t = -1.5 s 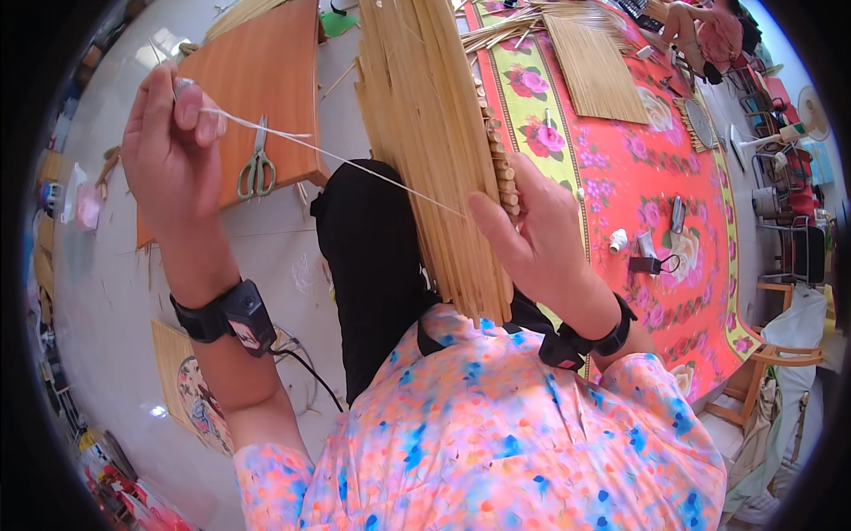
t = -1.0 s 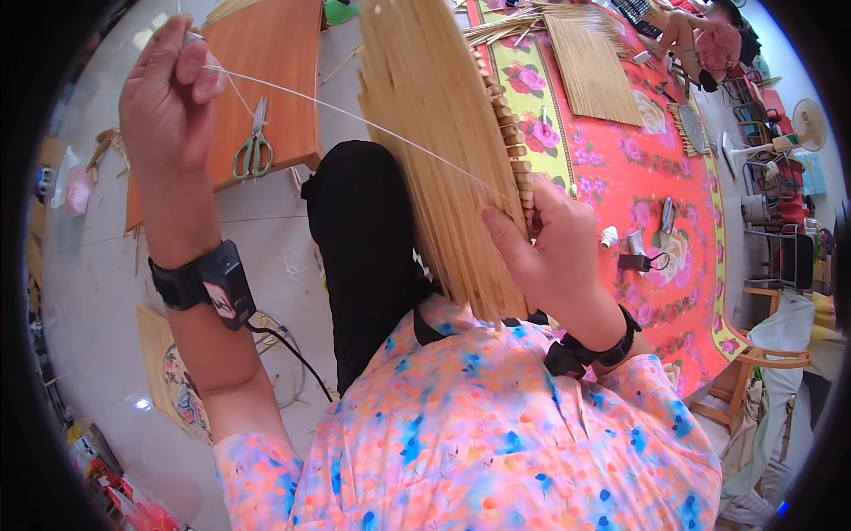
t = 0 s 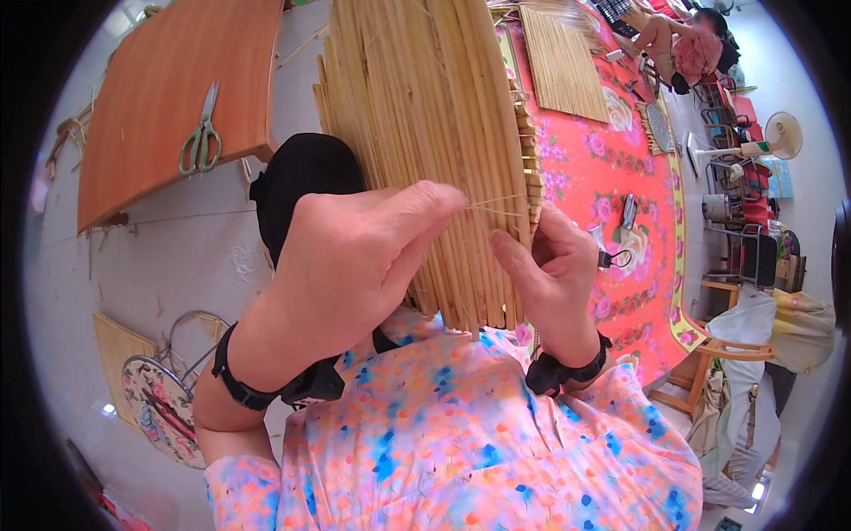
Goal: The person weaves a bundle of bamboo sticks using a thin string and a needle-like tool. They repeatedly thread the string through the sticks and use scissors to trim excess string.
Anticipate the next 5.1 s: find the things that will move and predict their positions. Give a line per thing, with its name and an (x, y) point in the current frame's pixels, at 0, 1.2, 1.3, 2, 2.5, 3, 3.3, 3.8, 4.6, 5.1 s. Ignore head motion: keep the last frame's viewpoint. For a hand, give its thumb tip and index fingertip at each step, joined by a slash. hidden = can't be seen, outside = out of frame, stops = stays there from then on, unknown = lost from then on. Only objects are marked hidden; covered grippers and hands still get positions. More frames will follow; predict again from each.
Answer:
woven bamboo stick panel: (428, 146) (430, 150) (430, 150) (430, 145) (417, 147) (385, 135) (384, 130) (376, 125) (372, 122) (369, 123)
sewing needle: (492, 210) (504, 214) (504, 214) (494, 217) (438, 226) (341, 269) (349, 267) (361, 263) (350, 256) (357, 261)
thin white string: (495, 200) (490, 218) (490, 219) (484, 221) (459, 225) (351, 276) (359, 273) (368, 269) (361, 262) (368, 268)
left hand: (435, 222)/(451, 202) (436, 266)/(456, 228) (436, 267)/(456, 231) (437, 273)/(454, 233) (408, 241)/(423, 233) (310, 284)/(334, 266) (320, 285)/(346, 264) (333, 277)/(359, 251) (324, 276)/(344, 254) (340, 264)/(356, 254)
right hand: (491, 236)/(492, 201) (500, 233)/(500, 199) (500, 233)/(499, 198) (491, 236)/(495, 191) (464, 243)/(472, 192) (410, 330)/(425, 213) (423, 330)/(427, 231) (420, 324)/(430, 226) (414, 322)/(426, 224) (409, 321)/(421, 227)

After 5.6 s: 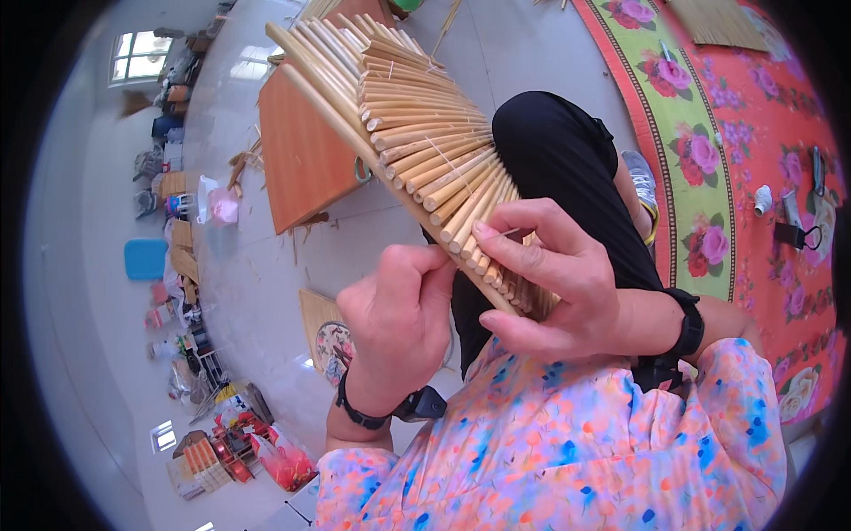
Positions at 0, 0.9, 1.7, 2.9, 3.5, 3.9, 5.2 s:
woven bamboo stick panel: (419, 157) (424, 148) (420, 163) (526, 81) (558, 117) (558, 117) (576, 129)
dark metal pliers: (351, 364) (351, 364) (351, 364) (351, 364) (351, 364) (351, 364) (363, 347)
sewing needle: (507, 232) (512, 220) (517, 206) hidden hidden hidden hidden
left hand: (453, 262)/(439, 258) (473, 217)/(398, 186) (377, 139)/(400, 120) (649, 275)/(676, 212) (627, 289)/(666, 268) (624, 295)/(666, 267) (346, 336)/(352, 338)
right hand: (492, 318)/(475, 235) (498, 311)/(479, 225) (507, 299)/(469, 221) (687, 116)/(660, 113) (677, 185)/(671, 169) (679, 149)/(696, 188) (722, 126)/(712, 151)

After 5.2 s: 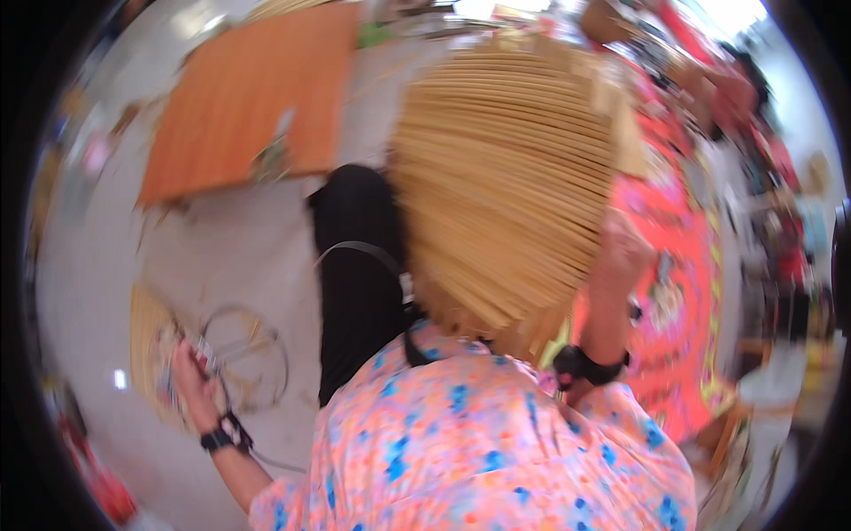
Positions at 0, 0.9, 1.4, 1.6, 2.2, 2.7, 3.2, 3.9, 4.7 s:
woven bamboo stick panel: (503, 192) (507, 181) (507, 180) (501, 179) (509, 192) (505, 214) (501, 211) (510, 184) (509, 185)
dark metal pliers: (199, 358) (560, 232) (557, 234) (549, 237) (302, 278) (182, 354) (212, 367) stops
sewing needle: hidden (592, 224) (590, 224) (579, 225) hidden hidden (491, 275) (543, 215) (523, 216)
left hand: (182, 341)/(187, 345) (517, 267)/(516, 254) (504, 266)/(503, 262) (487, 268)/(485, 268) (283, 317)/(278, 311) (189, 347)/(179, 350) (482, 283)/(481, 270) (529, 206)/(535, 222) (507, 212)/(498, 206)
right hand: (613, 214)/(597, 230) (598, 215)/(586, 239) (591, 219)/(580, 235) (580, 219)/(572, 236) (609, 207)/(595, 225) (613, 203)/(598, 217) (611, 204)/(599, 205) (544, 250)/(530, 237) (551, 252)/(555, 242)

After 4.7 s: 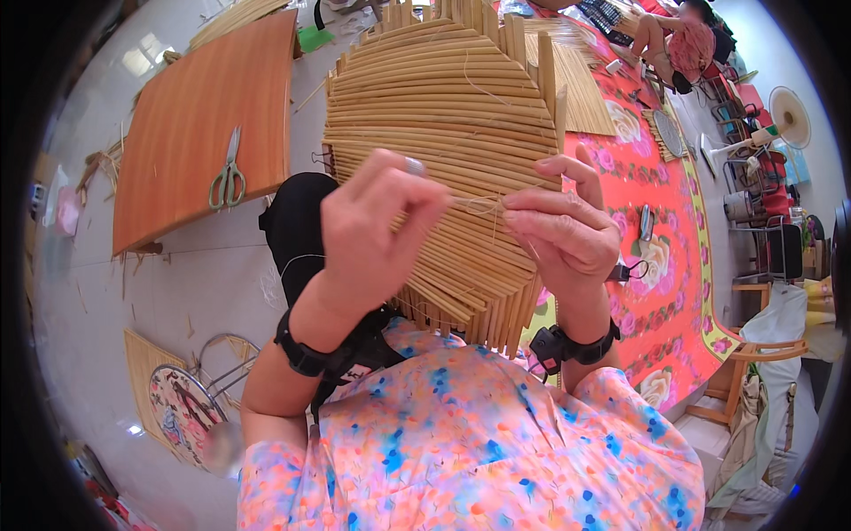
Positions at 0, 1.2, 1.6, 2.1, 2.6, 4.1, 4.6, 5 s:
woven bamboo stick panel: (445, 166) (452, 155) (452, 152) (448, 142) (438, 137) (442, 152) stops
sewing needle: (455, 199) (510, 183) (417, 108) (445, 156) (417, 101) (505, 190) stops
thin white string: (481, 206) (534, 170) (583, 175) (586, 129) (516, 114) (514, 166) stops
left hand: (446, 196)/(434, 192) (503, 188)/(503, 183) (439, 171)/(468, 173) (443, 200)/(451, 193) (416, 116)/(420, 152) (442, 221)/(468, 188) (445, 225)/(468, 187) (443, 230)/(467, 191)
right hand: (505, 228)/(505, 218) (534, 194)/(540, 184) (525, 184)/(530, 180) (523, 183)/(531, 186) (517, 171)/(528, 180) (529, 191)/(536, 201) stops

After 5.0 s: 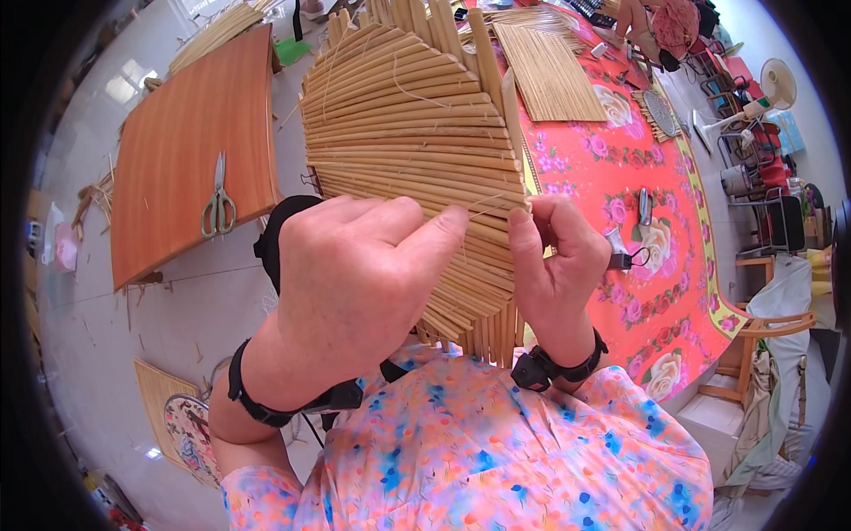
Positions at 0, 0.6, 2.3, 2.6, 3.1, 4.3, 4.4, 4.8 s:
woven bamboo stick panel: (418, 166) (408, 171) (370, 178) (368, 179) (361, 179) (373, 174) (371, 173) (362, 174)
sewing needle: (487, 212) (462, 235) (365, 255) (367, 253) (347, 258) (452, 228) (451, 227) (461, 222)
thin white string: (491, 200) (469, 224) (349, 296) (352, 297) (341, 300) (376, 301) (374, 300) (354, 320)
left hand: (424, 259)/(445, 216) (400, 265)/(428, 236) (322, 274)/(346, 251) (320, 270)/(345, 244) (298, 276)/(317, 266) (360, 249)/(357, 240) (360, 251)/(348, 244) (363, 254)/(371, 232)
right hand: (509, 208)/(519, 213) (480, 234)/(499, 229) (392, 321)/(420, 248) (392, 310)/(417, 242) (391, 304)/(414, 242) (401, 302)/(429, 240) (401, 302)/(430, 240) (400, 291)/(416, 240)

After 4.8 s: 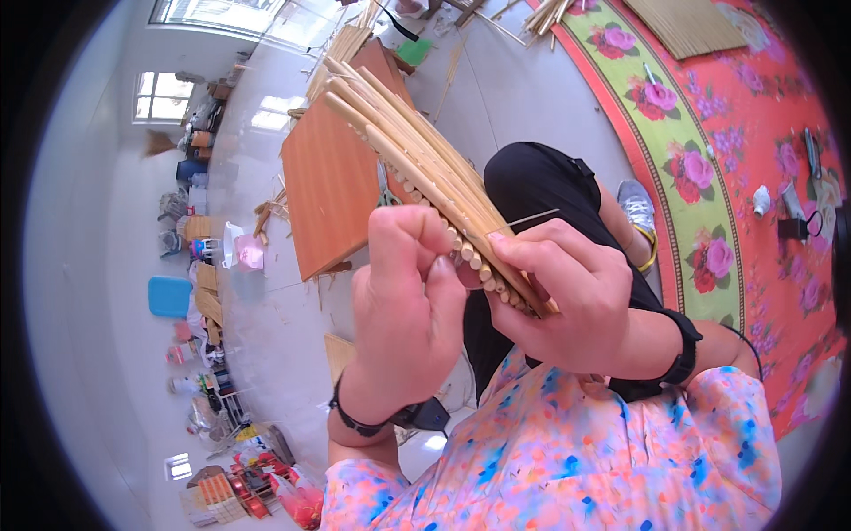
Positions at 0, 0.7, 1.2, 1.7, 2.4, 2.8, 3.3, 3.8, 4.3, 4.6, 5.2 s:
woven bamboo stick panel: (436, 186) (330, 277) (407, 156) (513, 176) (544, 161) (511, 197) (513, 199) (505, 187) (493, 190) (507, 194) (506, 195)
dark metal pliers: hidden (358, 421) (358, 421) (358, 421) (376, 380) (359, 319) (465, 267) (521, 235) (523, 240) (420, 265) (468, 265)
sewing needle: (532, 218) hidden hidden hidden hidden (523, 215) (523, 215) (523, 215) (553, 202) (555, 192) (559, 175)
thin white string: (449, 312) (405, 346) (405, 346) hidden hidden hidden hidden hidden hidden hidden hidden
left hand: (446, 257)/(439, 241) (297, 292)/(291, 273) (400, 270)/(386, 254) (610, 306)/(574, 226) (391, 380)/(379, 382) (367, 307)/(379, 287) (511, 272)/(508, 280) (552, 260)/(539, 247) (547, 258)/(536, 254) (474, 267)/(459, 274) (506, 283)/(506, 283)
right hand: (498, 285)/(492, 240) (446, 325)/(399, 318) (473, 240)/(494, 163) (580, 127)/(599, 124) (590, 84)/(583, 82) (537, 150)/(581, 147) (537, 156)/(576, 156) (532, 152)/(577, 154) (524, 171)/(567, 166) (543, 149)/(585, 147) (530, 146)/(572, 142)

